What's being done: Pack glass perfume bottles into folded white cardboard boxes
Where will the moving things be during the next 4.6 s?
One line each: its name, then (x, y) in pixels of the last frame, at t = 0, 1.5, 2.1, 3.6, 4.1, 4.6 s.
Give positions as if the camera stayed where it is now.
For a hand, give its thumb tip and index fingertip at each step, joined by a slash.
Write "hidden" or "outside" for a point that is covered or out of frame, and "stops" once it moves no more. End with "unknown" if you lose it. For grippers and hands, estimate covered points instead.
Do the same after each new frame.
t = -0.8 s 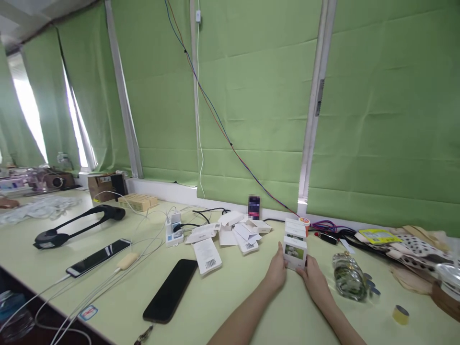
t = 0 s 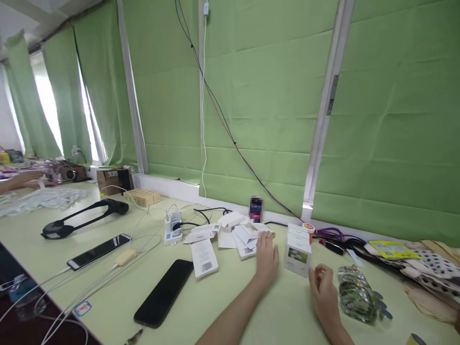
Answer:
white box with brown and gold picture: (255, 233) (281, 280) (302, 273) (294, 273) (298, 275) (298, 276)
left hand: (275, 248)/(276, 236) (259, 258)/(259, 252) (260, 251)/(259, 255) (299, 315)/(287, 270) (307, 320)/(293, 266) (307, 321)/(296, 267)
right hand: (310, 269)/(313, 268) (319, 291)/(308, 277) (320, 293)/(322, 282) (321, 306)/(313, 277) (322, 299)/(314, 276) (321, 299)/(314, 277)

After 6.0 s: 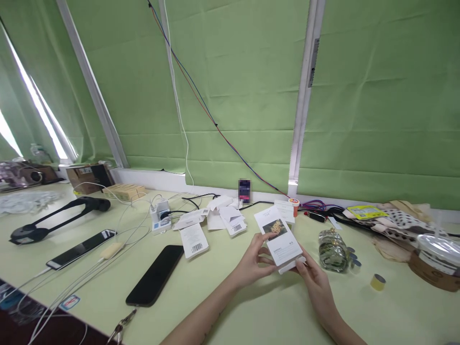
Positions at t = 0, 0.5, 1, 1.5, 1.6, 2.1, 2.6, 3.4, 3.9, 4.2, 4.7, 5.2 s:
white box with brown and gold picture: (279, 240) (280, 241) (280, 242) (279, 242) (279, 242) (279, 243) (279, 243) (279, 262) (276, 263) (276, 256) (279, 258) (280, 277)
left hand: (281, 269)/(277, 235) (282, 270)/(277, 237) (285, 281)/(277, 238) (283, 277)/(277, 242) (283, 276)/(277, 242) (284, 277)/(277, 245) (283, 275)/(277, 243) (275, 271)/(269, 230) (276, 272)/(270, 235) (285, 281)/(269, 232) (288, 285)/(271, 235) (281, 285)/(280, 246)
right hand: (298, 259)/(295, 242) (297, 258)/(294, 242) (296, 259)/(294, 242) (296, 260)/(291, 249) (296, 260)/(291, 249) (297, 261)/(293, 245) (297, 261)/(293, 246) (293, 262)/(285, 250) (290, 263)/(282, 253) (296, 266)/(293, 251) (293, 273)/(288, 251) (289, 290)/(278, 266)

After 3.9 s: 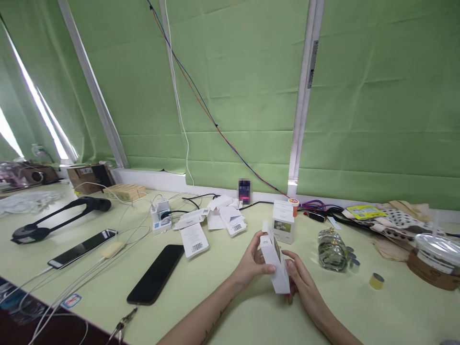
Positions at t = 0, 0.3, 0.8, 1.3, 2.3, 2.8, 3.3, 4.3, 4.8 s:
white box with brown and gold picture: (275, 262) (276, 255) (279, 257) (279, 276) (255, 259) (267, 252) (274, 260) (275, 254) (275, 251)
left hand: (275, 271)/(269, 235) (285, 279)/(268, 231) (287, 283)/(270, 234) (280, 283)/(280, 245) (242, 237)/(277, 246) (276, 262)/(259, 230) (286, 273)/(264, 235) (282, 268)/(267, 237) (282, 270)/(264, 234)
right hand: (290, 262)/(281, 252) (295, 265)/(292, 250) (292, 272)/(288, 250) (288, 288)/(277, 264) (286, 293)/(276, 276) (286, 290)/(278, 271) (288, 274)/(286, 249) (298, 266)/(291, 259) (293, 259)/(292, 252)

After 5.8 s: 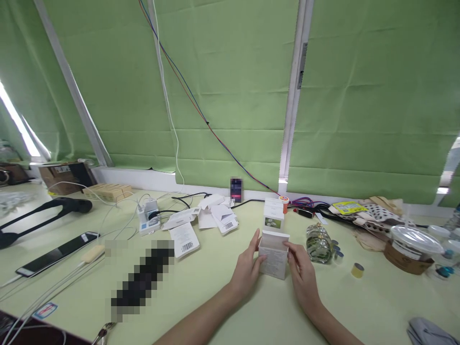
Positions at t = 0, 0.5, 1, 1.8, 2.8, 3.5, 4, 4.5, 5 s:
left hand: (263, 255)/(259, 230) (263, 252)/(263, 232) (260, 252)/(267, 243) (262, 252)/(268, 243) (263, 253)/(267, 244) (264, 256)/(265, 242) (263, 257)/(264, 241) (264, 256)/(263, 238) (265, 256)/(261, 237)
right hand: (290, 254)/(284, 244) (291, 253)/(283, 248) (290, 253)/(282, 250) (290, 252)/(282, 249) (290, 252)/(283, 250) (293, 252)/(290, 244) (287, 251)/(286, 242) (282, 253)/(286, 242) (280, 255)/(284, 240)

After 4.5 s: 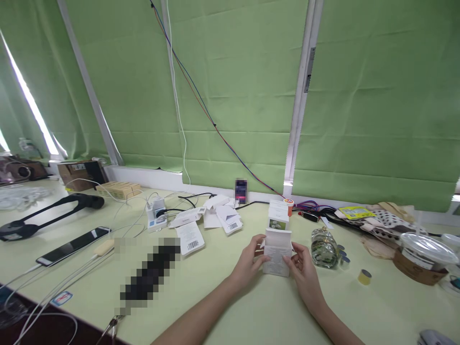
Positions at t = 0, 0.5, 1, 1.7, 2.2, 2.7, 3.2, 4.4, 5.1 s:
white box with brown and gold picture: (277, 255) (276, 253) (274, 251) (282, 250) (284, 248) (283, 250) (276, 244) stops
plain white cardboard insert: (226, 214) (226, 214) (226, 214) (226, 215) (233, 216) (248, 238) (240, 249) (275, 279) (287, 270)
left hand: (269, 257)/(267, 239) (270, 257)/(265, 238) (265, 257)/(262, 237) (231, 222)/(231, 218) (228, 222)/(226, 215) (234, 227)/(238, 223) (231, 225)/(232, 236) (259, 273)/(263, 241) (279, 303)/(282, 248)
right hand: (286, 255)/(290, 244) (284, 257)/(289, 242) (283, 261)/(288, 239) (286, 255)/(294, 236) (288, 254)/(295, 237) (288, 252)/(296, 235) (294, 252)/(304, 236) (279, 291)/(283, 247) (308, 269)/(299, 247)

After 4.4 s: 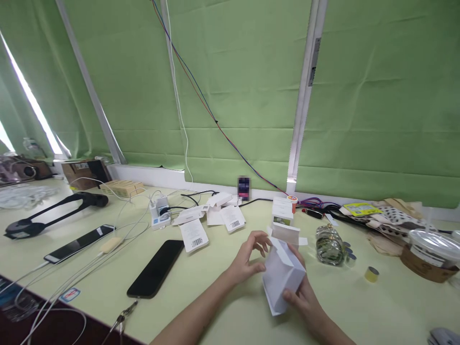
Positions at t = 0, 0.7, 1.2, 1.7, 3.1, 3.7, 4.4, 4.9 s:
white box with brown and gold picture: (285, 240) (285, 240) (285, 240) (285, 240) (285, 240) (284, 257) stops
plain white cardboard insert: (282, 276) (293, 267) (291, 262) (290, 259) (306, 244) (294, 246) (284, 247) (282, 245)
left hand: (265, 270)/(268, 238) (286, 301)/(287, 245) (276, 278)/(284, 244) (274, 268)/(278, 245) (274, 261)/(282, 240) (271, 258)/(278, 237) (271, 258)/(278, 244) (271, 255)/(277, 245)
right hand: (285, 288)/(288, 244) (315, 266)/(304, 244) (308, 268)/(300, 240) (309, 266)/(307, 241) (327, 245)/(324, 245) (312, 251)/(305, 251) (299, 258)/(290, 253) (305, 257)/(296, 243)

